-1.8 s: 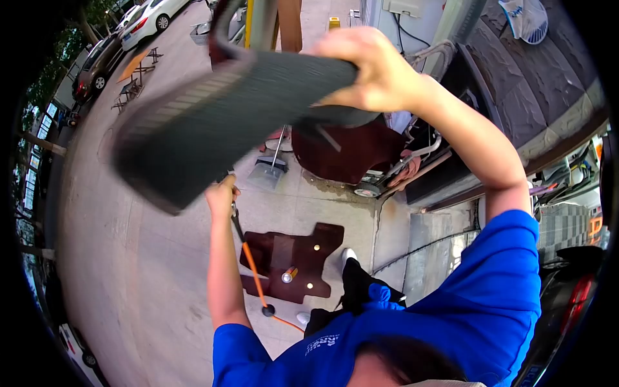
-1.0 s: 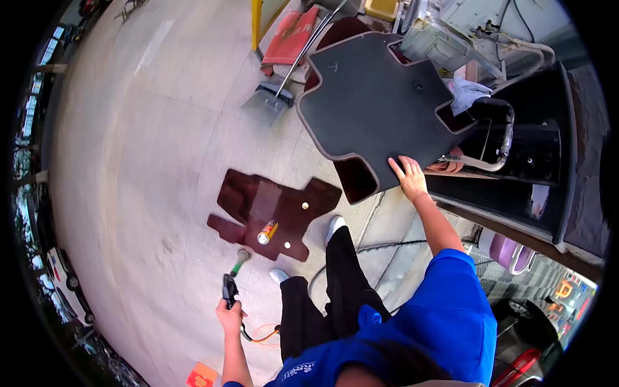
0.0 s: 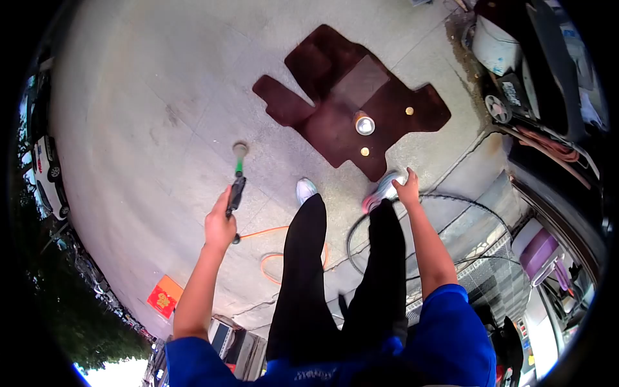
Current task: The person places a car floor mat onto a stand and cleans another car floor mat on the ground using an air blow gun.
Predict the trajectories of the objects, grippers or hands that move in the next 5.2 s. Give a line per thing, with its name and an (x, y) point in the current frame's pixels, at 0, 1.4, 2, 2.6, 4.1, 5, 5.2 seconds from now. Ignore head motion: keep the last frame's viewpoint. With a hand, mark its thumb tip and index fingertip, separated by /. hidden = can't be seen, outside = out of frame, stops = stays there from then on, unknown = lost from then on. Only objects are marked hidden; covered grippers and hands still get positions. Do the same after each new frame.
black air blow gun with green nozzle: (237, 191) (339, 203) (265, 105) (265, 90) (279, 95) (298, 102) (297, 103)
yellow spray can: (364, 123) (444, 59) stops
left hand: (226, 213)/(228, 183) (350, 214)/(345, 213) (275, 106)/(273, 107) (275, 95)/(268, 95) (283, 103)/(275, 99) (300, 114)/(294, 106) (298, 116)/(292, 108)
right hand: (393, 179)/(408, 164) (440, 59)/(457, 51) (457, 75)/(463, 69) (428, 151)/(424, 147) (427, 152)/(419, 151) (423, 149)/(419, 155) (424, 154)/(419, 151)

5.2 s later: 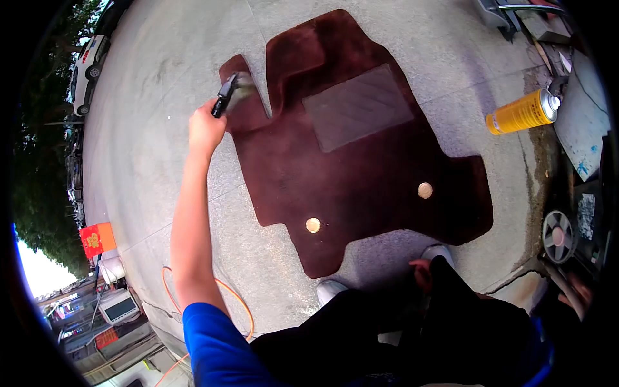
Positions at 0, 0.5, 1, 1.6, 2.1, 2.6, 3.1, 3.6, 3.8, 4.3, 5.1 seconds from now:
maroon carpet floor mat with grey heel pad: (345, 148) (345, 148) (345, 148) (345, 148) (345, 148) (345, 148) (345, 148) (345, 148) (342, 143) (314, 122) (314, 122)
black air blow gun with green nozzle: (226, 94) (225, 104) (221, 110) (231, 129) (229, 151) (237, 160) (230, 174) (226, 192) (214, 184) (208, 152) (210, 163)
left hand: (217, 112)/(216, 99) (218, 123)/(218, 108) (213, 126)/(212, 113) (218, 160)/(226, 146) (216, 169)/(218, 154) (225, 181)/(230, 165) (220, 197)/(222, 181) (220, 215)/(219, 198) (211, 209)/(208, 189) (208, 177)/(204, 160) (206, 184)/(205, 171)
right hand: (415, 272)/(411, 262) (426, 261)/(410, 262) (415, 274)/(408, 266) (418, 260)/(409, 263) (419, 266)/(407, 265) (416, 266)/(409, 262) (415, 255)/(407, 250) (396, 221)/(394, 225) (381, 211)/(375, 213) (340, 194)/(331, 195) (379, 247)/(371, 243)

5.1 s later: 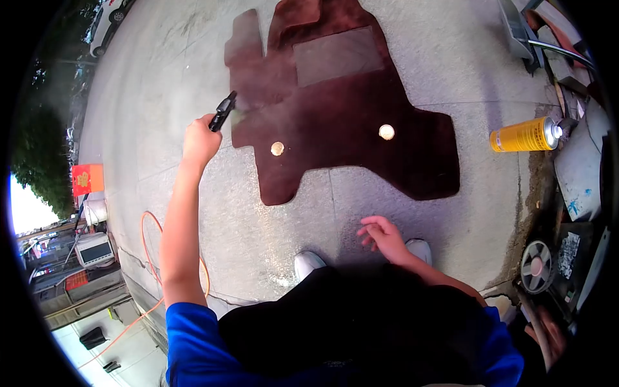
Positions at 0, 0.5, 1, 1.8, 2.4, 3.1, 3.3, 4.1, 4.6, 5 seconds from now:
black air blow gun with green nozzle: (223, 110) (229, 126) outside outside outside outside outside outside (300, 5) (348, 2)
left hand: (214, 128)/(216, 117) (221, 151)/(223, 142) (259, 20)/(255, 15) outside outside outside outside (271, 4)/(275, 5) (289, 15)/(291, 13) (339, 14)/(341, 8)
right hand: (366, 226)/(358, 221) (374, 233)/(369, 228) (393, 249)/(387, 242) (397, 251)/(388, 249) (395, 249)/(388, 249) (397, 252)/(389, 247) stops

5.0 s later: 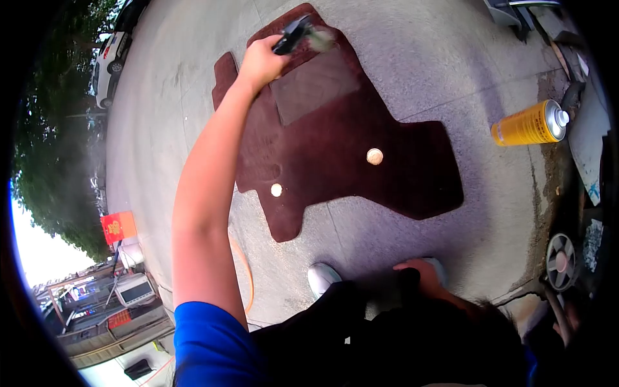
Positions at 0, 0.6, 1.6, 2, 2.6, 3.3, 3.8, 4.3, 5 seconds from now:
black air blow gun with green nozzle: (293, 35) (297, 54) (320, 65) (313, 71) (299, 74) (273, 79) (265, 78) (261, 73) (280, 84)
left hand: (286, 53)/(290, 43) (286, 66)/(293, 54) (303, 92)/(316, 78) (300, 89)/(302, 79) (281, 93)/(288, 79) (257, 90)/(260, 78) (256, 103)/(261, 88) (257, 95)/(258, 83) (266, 111)/(270, 100)

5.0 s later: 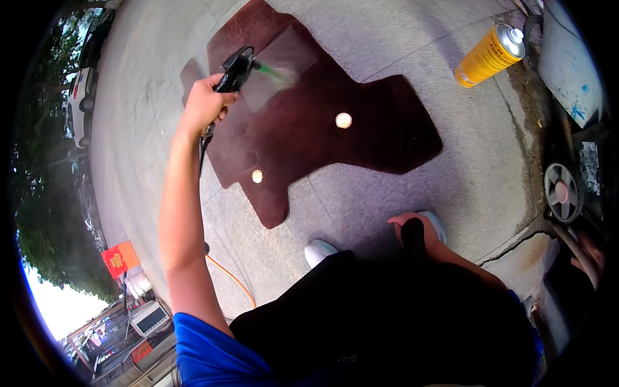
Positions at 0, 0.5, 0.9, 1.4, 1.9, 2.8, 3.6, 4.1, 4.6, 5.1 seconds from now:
black air blow gun with green nozzle: (237, 69) (256, 58) (255, 66) (231, 93) (226, 96) (221, 85) (236, 54) (205, 84) (197, 86) (201, 77)
left hand: (228, 95)/(231, 85) (248, 80)/(252, 68) (246, 93)/(251, 82) (224, 114)/(227, 106) (220, 115)/(220, 108) (219, 104)/(218, 96) (235, 78)/(237, 68) (207, 103)/(207, 96) (194, 107)/(198, 95) (197, 95)/(199, 83)

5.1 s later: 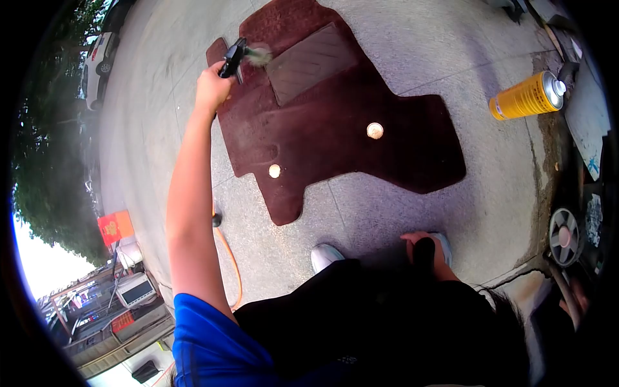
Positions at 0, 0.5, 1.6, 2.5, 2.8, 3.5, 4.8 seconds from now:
black air blow gun with green nozzle: (233, 58) (245, 39) (231, 86) (213, 110) (239, 86) (241, 92) (269, 90)
left hand: (225, 76)/(229, 64) (236, 53)/(236, 40) (226, 103)/(227, 93) (206, 123)/(209, 114) (228, 109)/(235, 96) (231, 115)/(234, 103) (256, 116)/(262, 101)
right hand: (410, 242)/(402, 239) (412, 241)/(405, 236) (405, 210)/(399, 202) (409, 240)/(404, 237) stops

